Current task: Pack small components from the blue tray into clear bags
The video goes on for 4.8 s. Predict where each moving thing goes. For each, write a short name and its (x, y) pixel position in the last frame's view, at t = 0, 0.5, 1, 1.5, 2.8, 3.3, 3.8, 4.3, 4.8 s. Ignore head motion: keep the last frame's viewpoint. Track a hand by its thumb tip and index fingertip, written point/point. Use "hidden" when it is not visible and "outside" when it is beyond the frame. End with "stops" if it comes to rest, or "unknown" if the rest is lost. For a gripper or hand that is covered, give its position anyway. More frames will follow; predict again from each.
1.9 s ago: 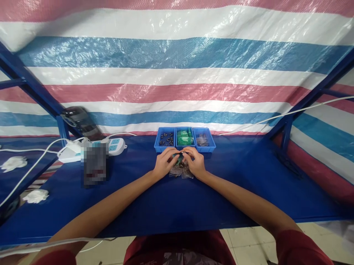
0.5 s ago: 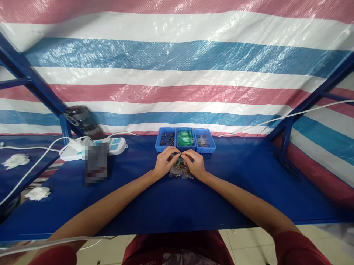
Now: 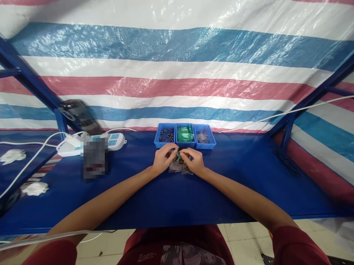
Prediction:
small black components: (179, 149) (178, 148) (178, 150) (180, 148) (171, 134) (169, 135) hidden hidden hidden
left hand: (176, 151)/(179, 148) (175, 151)/(178, 146) (176, 151)/(179, 147) (179, 152)/(180, 147) (171, 135)/(170, 133) (168, 136)/(168, 133) (166, 134)/(167, 131) (173, 148)/(174, 147) (174, 149)/(176, 148)
right hand: (182, 154)/(179, 154) (181, 154)/(178, 150) (180, 155)/(179, 154) (184, 151)/(181, 151) (182, 153)/(180, 156) (181, 153)/(179, 157) (182, 153)/(179, 156) (184, 148)/(183, 152) (183, 174)/(189, 164)

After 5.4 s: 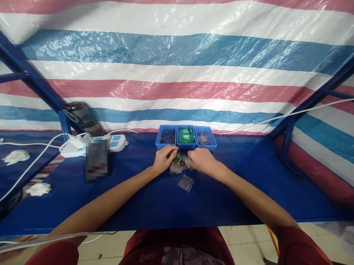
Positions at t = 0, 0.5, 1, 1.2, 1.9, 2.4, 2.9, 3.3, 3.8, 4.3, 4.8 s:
small clear plastic bag: (186, 183) (186, 183) (184, 183) (188, 179) (180, 151) stops
small clear plastic bag: (187, 160) (181, 150) (180, 148) (179, 148) (179, 150) (180, 150) (180, 151) (181, 152) (180, 151) stops
right hand: (192, 159)/(192, 160) (187, 148)/(186, 150) (188, 183)/(189, 180) (192, 175)/(194, 177) (181, 154)/(181, 155) (183, 154)/(181, 155) stops

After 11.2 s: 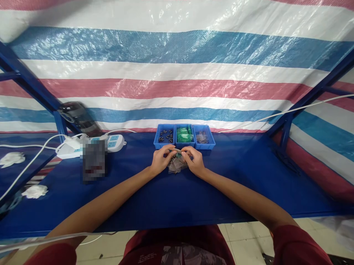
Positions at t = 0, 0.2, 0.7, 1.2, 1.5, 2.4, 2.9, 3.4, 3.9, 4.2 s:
small clear plastic bag: (179, 151) (179, 150) (179, 150) (179, 151) (179, 151) (180, 151) (179, 150) (180, 151) (181, 147) (201, 133)
small clear plastic bag: (178, 151) (179, 150) (178, 150) (178, 151) (178, 151) (179, 151) (179, 150) (179, 151) (181, 147) (201, 132)
right hand: (183, 153)/(181, 153) (185, 152)/(182, 153) (185, 152)/(182, 151) (186, 152)/(183, 152) (185, 153)/(183, 156) (184, 151)/(180, 145) (183, 152)/(180, 146) (183, 152)/(180, 153) (185, 149)/(183, 152) (200, 135)/(198, 134)

